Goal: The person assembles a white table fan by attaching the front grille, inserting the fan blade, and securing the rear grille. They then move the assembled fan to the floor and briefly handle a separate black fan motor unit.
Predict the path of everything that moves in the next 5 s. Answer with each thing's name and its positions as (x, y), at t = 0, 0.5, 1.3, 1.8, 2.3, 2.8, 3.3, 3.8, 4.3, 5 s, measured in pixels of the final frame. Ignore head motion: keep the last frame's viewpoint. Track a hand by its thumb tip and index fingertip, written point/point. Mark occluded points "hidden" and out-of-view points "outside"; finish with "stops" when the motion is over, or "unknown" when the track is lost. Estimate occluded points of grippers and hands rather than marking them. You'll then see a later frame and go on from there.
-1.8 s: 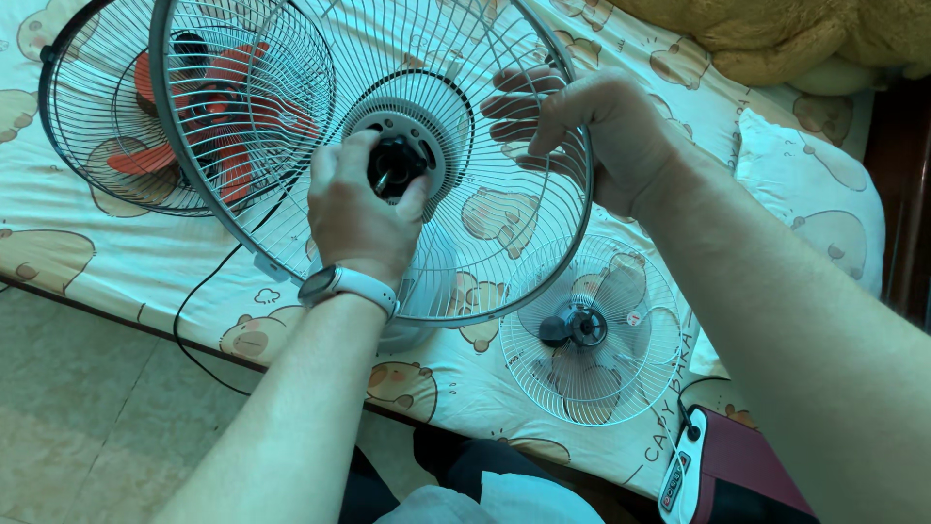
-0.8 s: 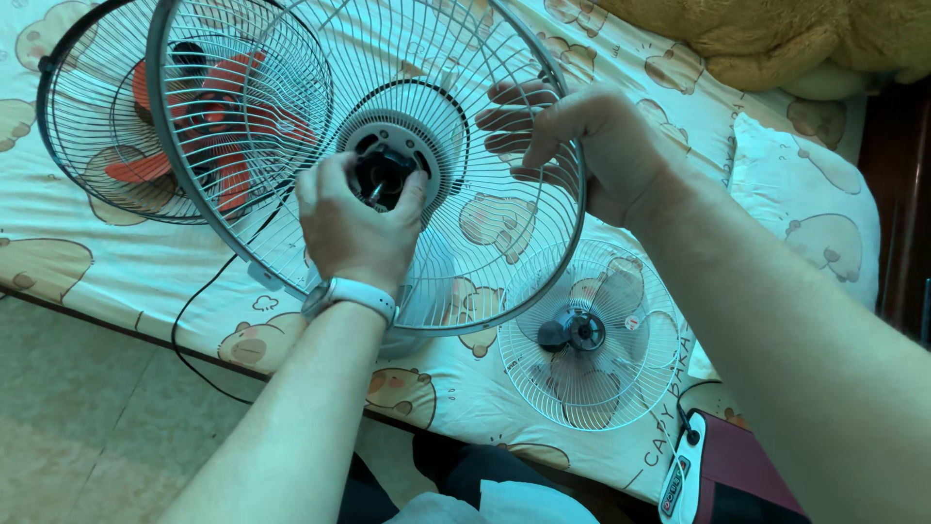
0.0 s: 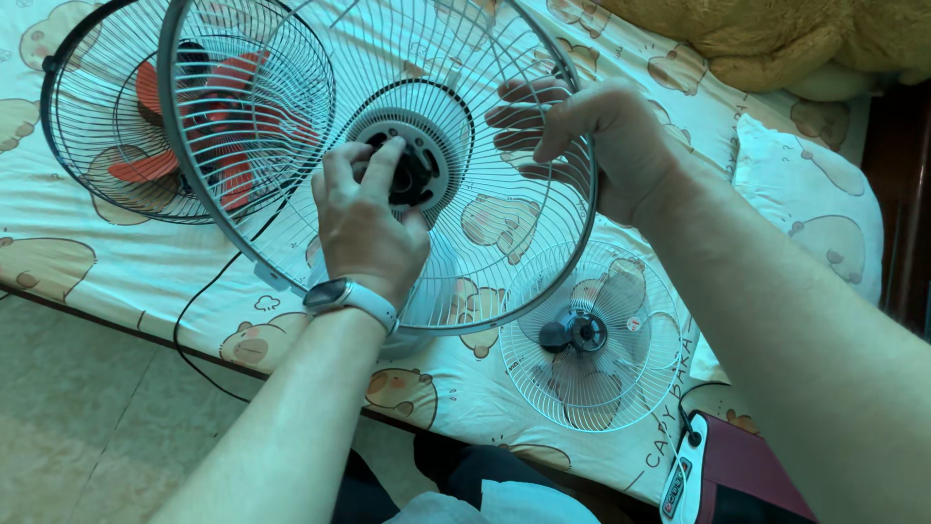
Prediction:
grey-rimmed rear fan grille: (386, 134) (388, 132) (384, 136) (393, 144) (392, 144) (395, 152) (395, 154) (395, 150) (388, 159) (389, 165)
left hand: (413, 210)/(399, 143) (422, 204)/(403, 143) (406, 143)/(391, 145) (381, 153)/(367, 155) (439, 187)/(369, 166) (401, 156)/(392, 202) (428, 179)/(364, 203) (424, 207)/(378, 169) (389, 164)/(411, 217) (421, 185)/(375, 212)
right hand: (551, 140)/(506, 98) (555, 136)/(505, 98) (548, 145)/(504, 100) (551, 146)/(507, 105) (551, 146)/(509, 106) (545, 109)/(508, 93) (532, 96)/(502, 88) (528, 96)/(498, 81) (518, 106)/(492, 88) (524, 109)/(497, 92)

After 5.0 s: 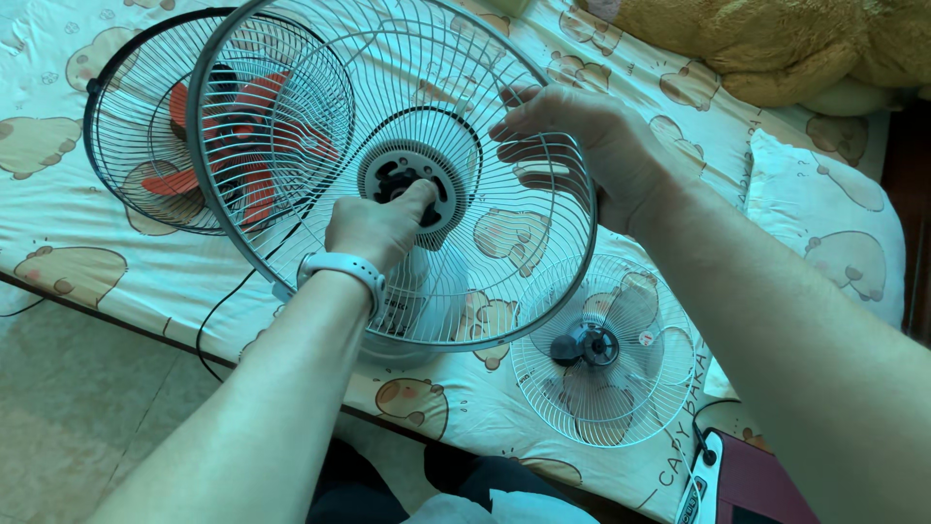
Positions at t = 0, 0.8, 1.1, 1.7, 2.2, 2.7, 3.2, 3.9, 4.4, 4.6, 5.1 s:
grey-rimmed rear fan grille: (399, 172) (400, 165) (457, 157) stops
black grille lock nut: (406, 191) (410, 190) (434, 184) stops
translucent fan blade: (598, 346) (598, 346) (598, 346) (598, 346) (711, 392) (680, 436) (510, 297) (455, 280) (441, 242) (447, 229) (437, 227)
left hand: (431, 192)/(387, 220) (427, 191)/(412, 229) (484, 392)/(475, 391) (562, 334)/(556, 334) (658, 355)/(660, 353) (551, 427)/(557, 414) (330, 325)/(331, 308) (396, 288)/(400, 271) (391, 268)/(401, 254) (394, 256)/(402, 248) (401, 235)/(405, 233)
right hand: (525, 115)/(501, 101) (550, 103)/(519, 102) (643, 322)/(636, 329) (639, 396)/(633, 392) (764, 421)/(805, 432) outside/(724, 480) (527, 373)/(541, 329) (447, 299)/(460, 257) (443, 287)/(461, 252) (448, 276)/(475, 243) (532, 324)/(529, 280)

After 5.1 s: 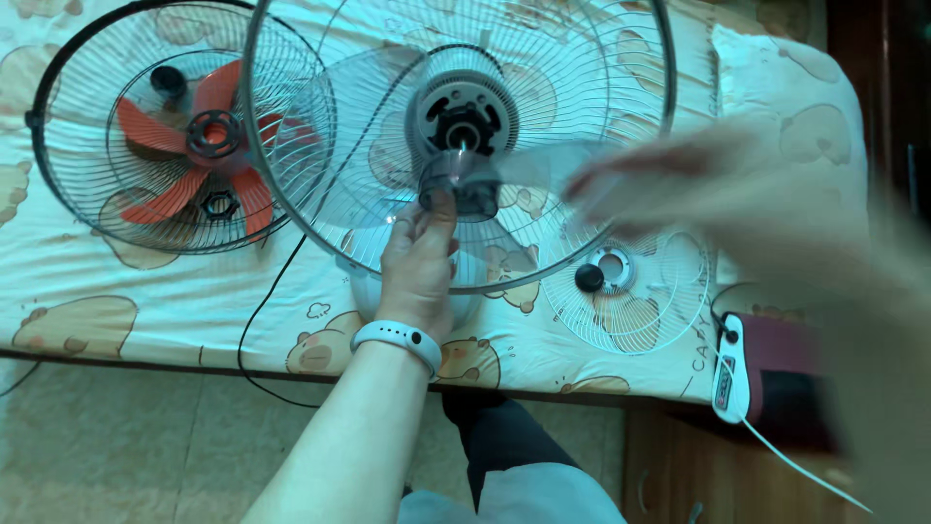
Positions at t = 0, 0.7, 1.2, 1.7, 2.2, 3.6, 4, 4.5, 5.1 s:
grey-rimmed rear fan grille: (460, 108) (455, 149) (444, 155) (442, 151) (439, 154) (538, 223) stops
translucent fan blade: (460, 186) (443, 197) (432, 195) (428, 190) (437, 185) (496, 187) stops
black blade cap: (589, 277) (589, 277) (589, 277) (589, 277) (589, 277) (589, 277) (589, 277) (600, 275) (636, 289)
left hand: (442, 198)/(435, 198) (446, 188)/(438, 211) (453, 177)/(412, 208) (461, 174)/(407, 200) (476, 210)/(431, 166) (546, 262)/(532, 251) (629, 316)/(614, 305) (616, 282)/(615, 269) (654, 298)/(644, 283)
right hand: (596, 244)/(577, 209) (565, 61)/(497, 30) (517, 29)/(485, 47) (507, 19)/(479, 45) (497, 18)/(473, 49) outside (731, 255)/(701, 264) (676, 296)/(654, 297) (710, 291)/(689, 290)

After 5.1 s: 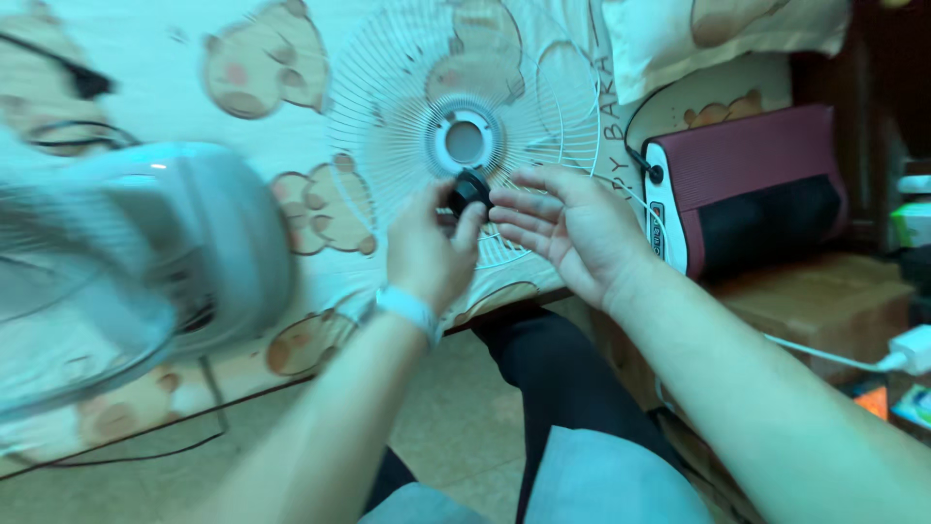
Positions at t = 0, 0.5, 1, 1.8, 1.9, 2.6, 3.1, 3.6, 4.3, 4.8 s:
left hand: (476, 210)/(456, 189) outside unknown

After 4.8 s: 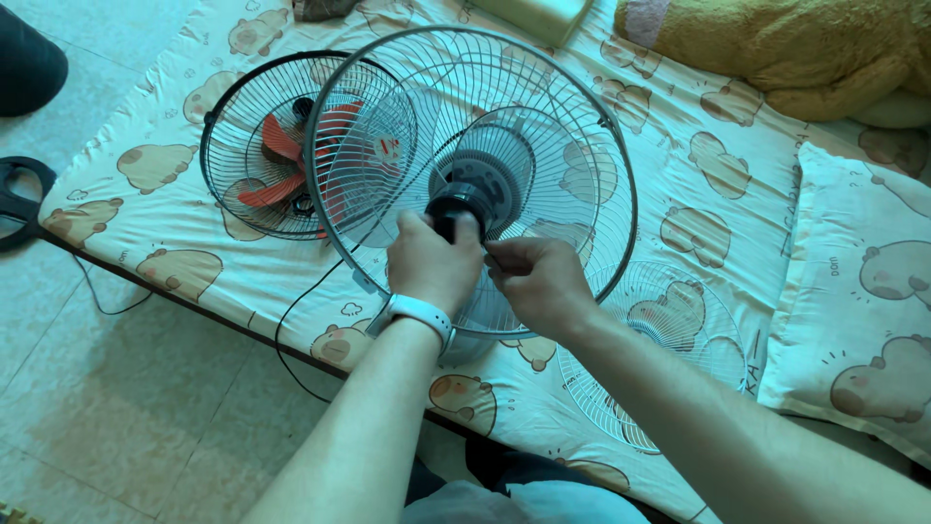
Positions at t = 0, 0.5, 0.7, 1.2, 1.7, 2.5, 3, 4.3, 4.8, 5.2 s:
left hand: (465, 219)/(427, 224) (458, 202)/(432, 232) (460, 204)/(424, 212) (477, 231)/(433, 226) (471, 215)/(447, 256) (441, 213)/(460, 265) (465, 217)/(429, 234) (476, 237)/(432, 241) (468, 230)/(434, 251) (466, 228)/(431, 247)
right hand: (496, 272)/(485, 250) (503, 276)/(486, 248) (502, 277)/(488, 252) (501, 274)/(490, 254) (540, 212)/(528, 177) (548, 200)/(570, 128) (533, 208)/(548, 119) (531, 214)/(529, 141) (552, 268)/(526, 250) (544, 296)/(507, 256)

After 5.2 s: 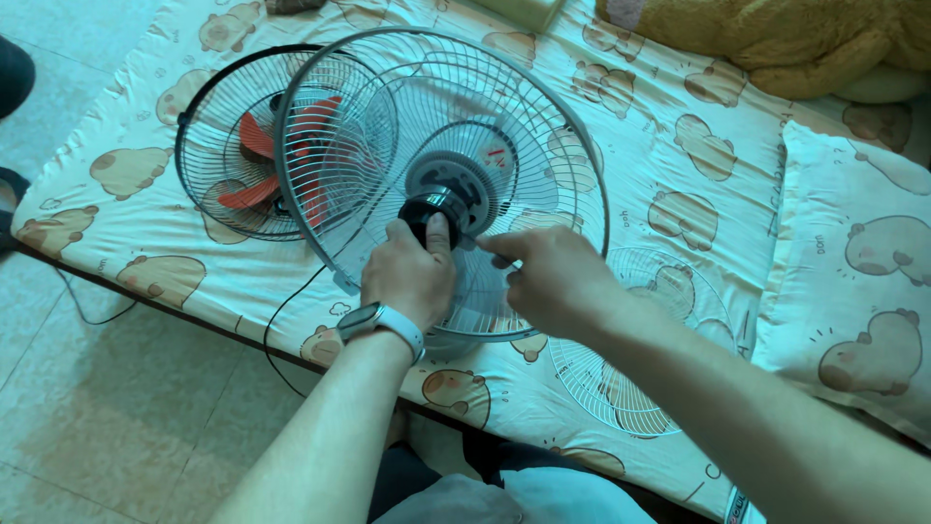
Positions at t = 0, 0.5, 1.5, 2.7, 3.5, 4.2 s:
translucent fan blade: (436, 210) (425, 219) (519, 177) stops
black blade cap: (428, 223) (414, 232) hidden (503, 247) stops
white front fan grille: (628, 335) (628, 335) (628, 335) (652, 499) outside (489, 467)
left hand: (436, 216)/(406, 240) (405, 215)/(418, 252) (608, 381)/(592, 391) (466, 439)/(449, 457) (388, 467)/(389, 432) outside/(264, 393)
right hand: (521, 278)/(480, 242) (499, 292)/(464, 258) (669, 385)/(675, 386) outside outside outside

